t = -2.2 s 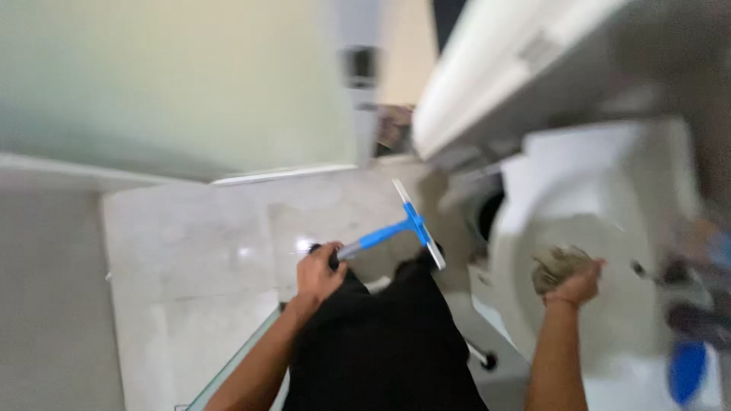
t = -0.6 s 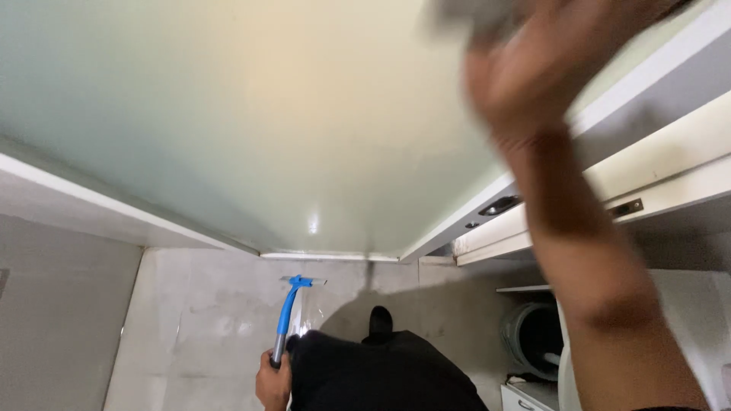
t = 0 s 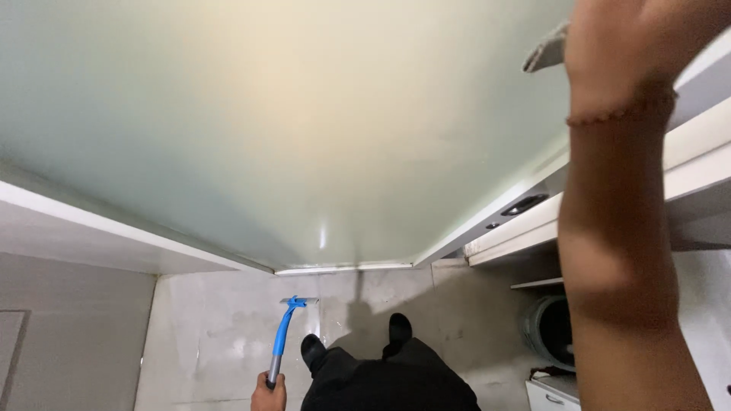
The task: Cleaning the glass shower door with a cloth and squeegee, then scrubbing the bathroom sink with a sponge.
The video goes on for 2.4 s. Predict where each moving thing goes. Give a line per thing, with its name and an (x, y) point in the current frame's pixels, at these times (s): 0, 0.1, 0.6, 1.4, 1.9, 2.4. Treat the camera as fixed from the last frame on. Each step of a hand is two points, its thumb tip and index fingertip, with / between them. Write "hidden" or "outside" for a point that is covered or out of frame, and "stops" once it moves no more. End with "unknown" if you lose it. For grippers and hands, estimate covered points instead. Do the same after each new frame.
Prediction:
blue squeegee with grey grip: (283, 326) (276, 329) (255, 341) (254, 328) (243, 336) (231, 345)
grey-beige cleaning cloth: (548, 51) (440, 26) (373, 212) (464, 149) (569, 59) (294, 153)
left hand: (281, 376)/(271, 377) (271, 378)/(266, 381) (253, 390)/(250, 395) (253, 377)/(251, 382) (254, 382)/(250, 386) (251, 388)/(252, 392)
right hand: (452, 57)/(481, 16) (365, 60)/(386, 8) (377, 199)/(383, 195) (428, 166)/(419, 160) (537, 90)/(602, 60) (269, 172)/(248, 153)

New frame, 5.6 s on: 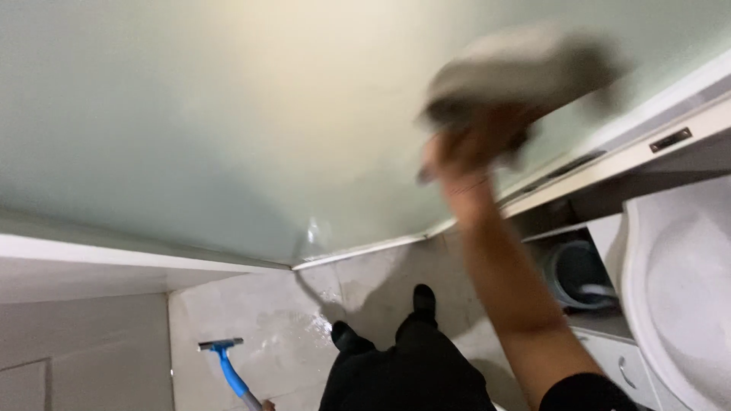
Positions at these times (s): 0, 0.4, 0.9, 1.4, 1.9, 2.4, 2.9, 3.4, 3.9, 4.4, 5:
blue squeegee with grey grip: hidden (194, 394) outside outside outside outside outside (181, 406) (203, 389) (238, 363) (185, 373)
grey-beige cleaning cloth: (520, 74) (512, 181) (535, 146) (509, 155) (343, 213) (322, 124) (314, 246) (268, 346) (293, 327) (311, 334) (346, 195)
right hand: (453, 127)/(474, 108) (503, 179)/(517, 173) (473, 159)/(496, 159) (471, 174)/(491, 162) (338, 225)/(341, 207) (283, 156)/(284, 135) (313, 264)/(305, 254) (285, 335)/(272, 333) (300, 294)/(299, 288) (295, 336)/(311, 313) (319, 194)/(311, 197)

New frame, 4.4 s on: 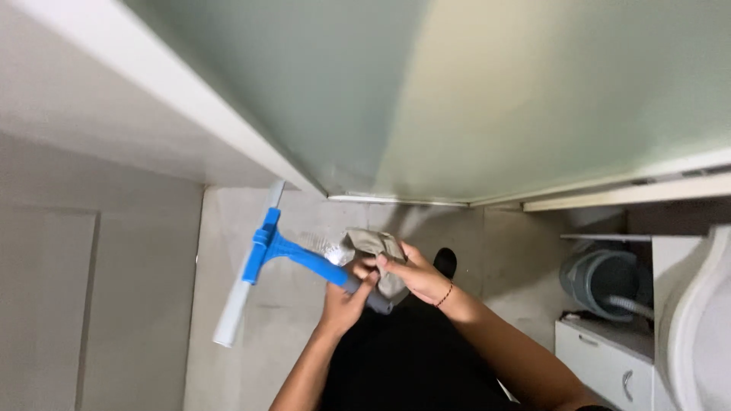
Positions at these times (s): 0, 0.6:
blue squeegee with grey grip: (306, 260) (246, 256)
grey-beige cleaning cloth: (379, 255) (470, 117)
left hand: (377, 272)/(369, 287) (310, 274)/(316, 281)
right hand: (365, 252)/(375, 235) (432, 110)/(437, 107)

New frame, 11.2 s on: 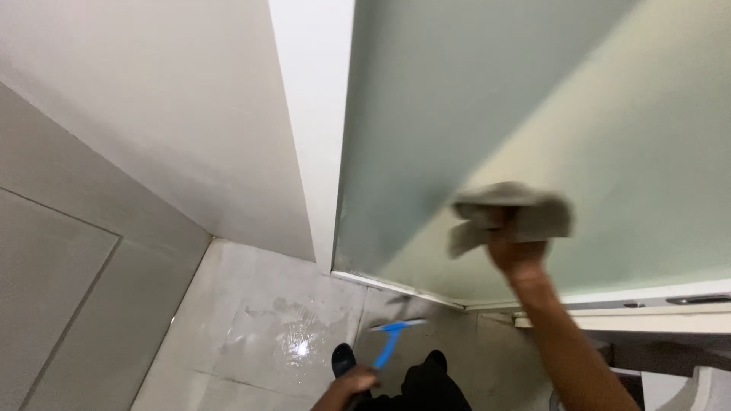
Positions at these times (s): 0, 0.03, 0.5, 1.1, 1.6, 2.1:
blue squeegee with grey grip: (387, 346) (399, 346) (451, 363) (346, 340) (327, 343) (334, 300)
grey-beige cleaning cloth: (512, 212) (520, 211) (437, 155) (459, 229) (683, 196) (422, 293)
left hand: (380, 383)/(377, 381) (390, 385)/(386, 383) (439, 399)/(440, 402) (361, 367)/(357, 374) (337, 370)/(340, 374) (356, 352)/(355, 351)
right hand: (523, 207)/(505, 192) (521, 208)/(503, 194) (451, 150)/(398, 141) (450, 243)/(444, 226) (649, 195)/(706, 189) (431, 295)/(432, 279)

